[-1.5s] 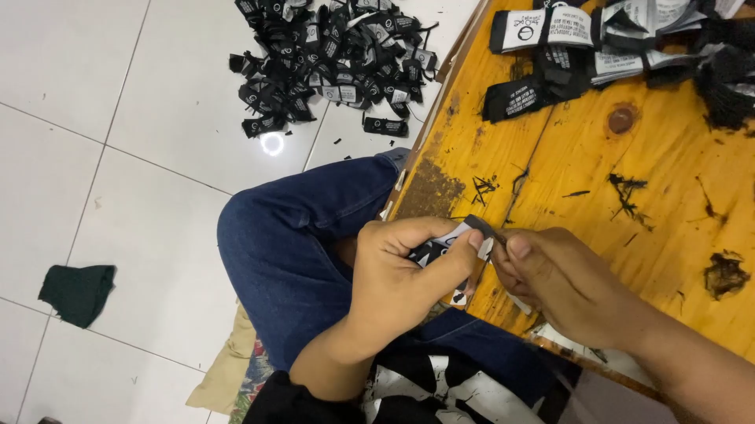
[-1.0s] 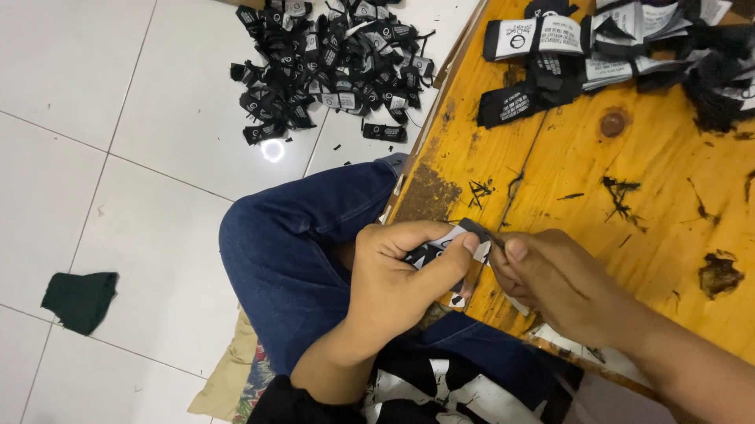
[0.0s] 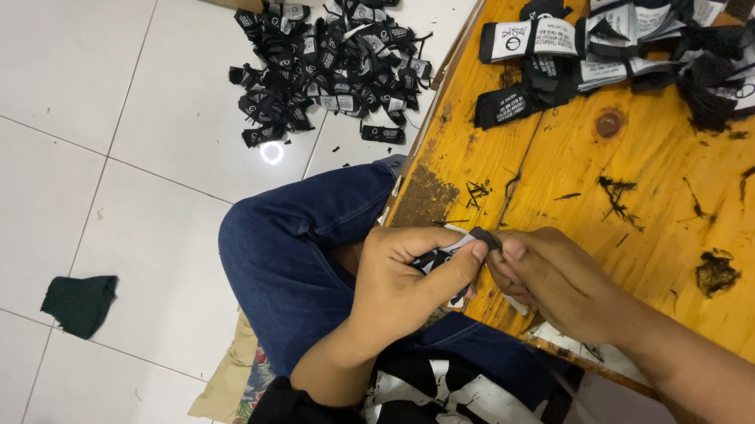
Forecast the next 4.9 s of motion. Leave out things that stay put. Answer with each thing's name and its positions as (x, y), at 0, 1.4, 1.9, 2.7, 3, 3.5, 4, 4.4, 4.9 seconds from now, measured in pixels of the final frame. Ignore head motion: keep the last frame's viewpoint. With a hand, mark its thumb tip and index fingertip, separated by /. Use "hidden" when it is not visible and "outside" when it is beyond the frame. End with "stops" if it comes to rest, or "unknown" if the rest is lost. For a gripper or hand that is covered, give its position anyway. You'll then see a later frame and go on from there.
bundle of black and white fabric labels: (452, 251) (457, 251) (458, 249) (479, 271) (472, 282) (479, 291) (488, 302) (495, 306) (482, 281)
black thread snips: (499, 247) (500, 247) (500, 241) (566, 291) (540, 314) (549, 295) (562, 333) (583, 314) (572, 254)
left hand: (484, 248)/(489, 271) (489, 250)/(492, 276) (489, 248)/(489, 277) (485, 290)/(499, 212) (482, 298)/(474, 206) (458, 309)/(492, 244) (475, 332)/(520, 297) (511, 307)/(514, 299) (517, 279)/(513, 267)
right hand: (506, 248)/(522, 291) (505, 243)/(514, 290) (509, 242)/(519, 289) (501, 285)/(497, 272) (489, 301)/(484, 295) (488, 293)/(491, 261) (497, 311)/(500, 299) (505, 296)/(531, 261) (509, 254)/(502, 240)

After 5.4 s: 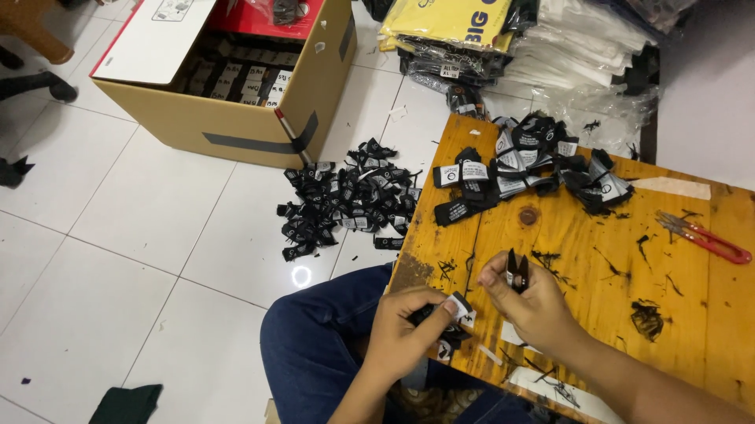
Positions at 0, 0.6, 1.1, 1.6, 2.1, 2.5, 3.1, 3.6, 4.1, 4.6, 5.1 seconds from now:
bundle of black and white fabric labels: (446, 318) (436, 305) (432, 302) (428, 301) (432, 309) (438, 311) (439, 309) (428, 300) stops
black thread snips: (517, 274) (465, 288) (468, 294) (471, 276) (493, 274) (494, 279) (499, 277) (470, 290) stops
left hand: (456, 304)/(461, 310) (440, 286)/(440, 285) (437, 286)/(435, 284) (437, 285)/(437, 285) (446, 297)/(445, 285) (446, 298)/(448, 297) (447, 302)/(449, 299) (440, 289)/(441, 280) (443, 291)/(444, 282) stops
right hand: (482, 277)/(482, 285) (473, 284)/(472, 319) (468, 286)/(489, 323) (479, 286)/(471, 307) (469, 287)/(469, 293) (466, 308)/(465, 299) (474, 298)/(471, 289) (469, 285)/(479, 319) (467, 286)/(483, 321) stops

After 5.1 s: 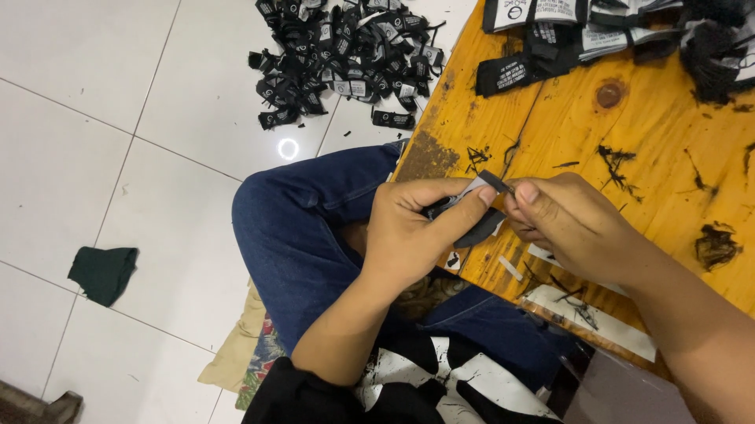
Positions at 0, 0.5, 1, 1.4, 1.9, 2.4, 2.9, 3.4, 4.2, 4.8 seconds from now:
bundle of black and white fabric labels: (465, 208) (465, 210) (467, 210) (471, 211) (473, 210) (470, 209) (471, 211) (471, 210) (479, 216) (481, 218)
left hand: (489, 196)/(494, 186) (490, 197)/(495, 184) (487, 197)/(489, 186) (490, 199)/(495, 189) (491, 198)/(494, 188) (490, 196)/(492, 185) (489, 196)/(494, 186) (490, 198)/(492, 187) (501, 208)/(504, 196) (504, 208)/(506, 197)

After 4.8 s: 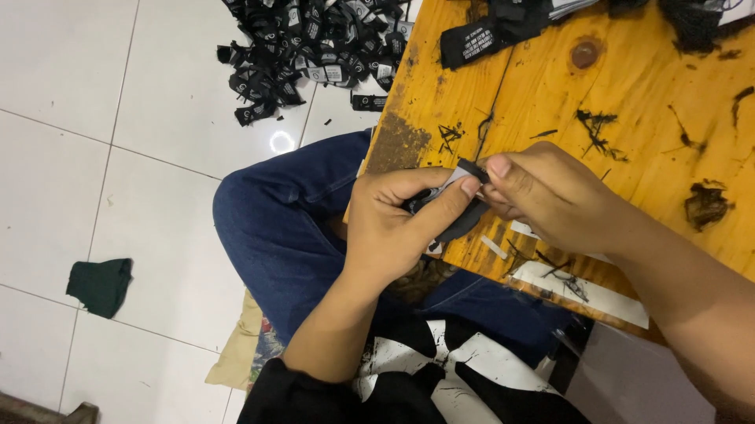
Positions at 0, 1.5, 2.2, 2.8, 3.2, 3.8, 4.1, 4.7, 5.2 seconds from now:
bundle of black and white fabric labels: (449, 200) (452, 199) (469, 187) (463, 189) (435, 176) (443, 175) stops
black thread snips: (488, 179) (552, 178) (556, 160) (564, 126) (492, 158) stops
left hand: (472, 188)/(474, 176) (471, 201)/(480, 179) (506, 180)/(479, 214) (486, 165)/(484, 200) (460, 149)/(475, 177) (457, 153)/(470, 146) (456, 158)/(469, 150) stops
right hand: (487, 167)/(512, 216) (493, 199)/(497, 195) (496, 180)/(489, 174) (516, 139)/(496, 150) (506, 145)/(503, 197) (498, 132)/(513, 201) (498, 130)/(513, 201) (496, 137)/(520, 204) (498, 139)/(525, 200)

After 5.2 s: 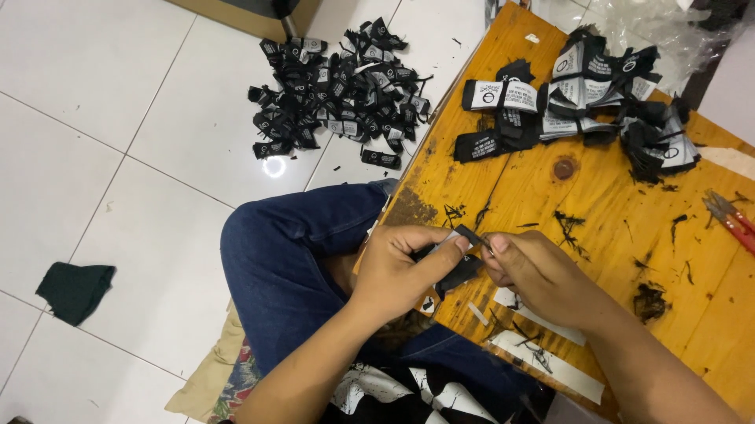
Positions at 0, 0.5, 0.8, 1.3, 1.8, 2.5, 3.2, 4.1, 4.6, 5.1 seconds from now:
left hand: (464, 239)/(473, 241) (465, 240)/(475, 241) (465, 241)/(471, 239) (462, 238)/(472, 238) (463, 241)/(471, 239) (466, 244)/(474, 242) (470, 247)/(480, 246) (474, 254)/(483, 258) (477, 255)/(482, 257) (475, 247)/(481, 247)

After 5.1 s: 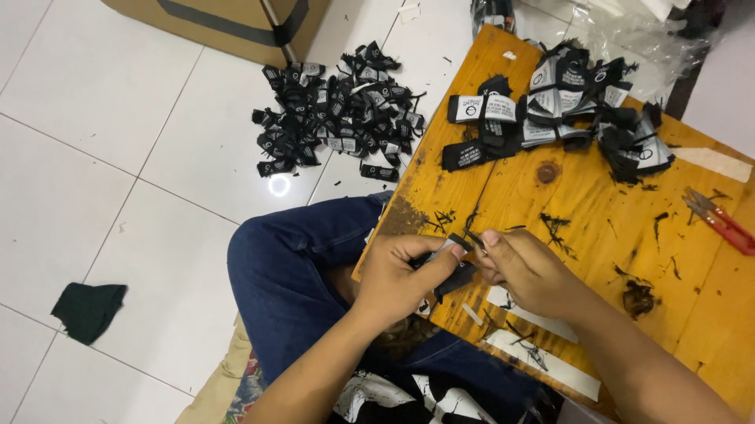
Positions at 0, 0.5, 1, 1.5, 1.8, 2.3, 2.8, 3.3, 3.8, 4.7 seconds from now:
bundle of black and white fabric labels: (445, 263) (443, 256) (446, 259) (448, 261) (441, 256) (439, 253) (441, 254) (442, 254) (441, 254) (428, 250)
black thread snips: (478, 243) (494, 234) (519, 228) (516, 228) (486, 226) (469, 237) (472, 240) (473, 239) (472, 239) (503, 236)
left hand: (461, 246)/(466, 246) (450, 236)/(460, 240) (463, 251)/(463, 254) (463, 249)/(466, 252) (453, 238)/(458, 241) (449, 236)/(452, 233) (452, 238)/(456, 233) (454, 238)/(455, 231) (454, 236)/(456, 233) (391, 221)/(435, 217)
right hand: (487, 228)/(502, 278) (507, 219)/(492, 266) (476, 241)/(469, 232) (485, 239)/(472, 235) (496, 236)/(469, 261) (485, 231)/(488, 278) (484, 230)/(497, 277) (483, 229)/(498, 279) (484, 230)/(497, 278) (511, 226)/(496, 266)

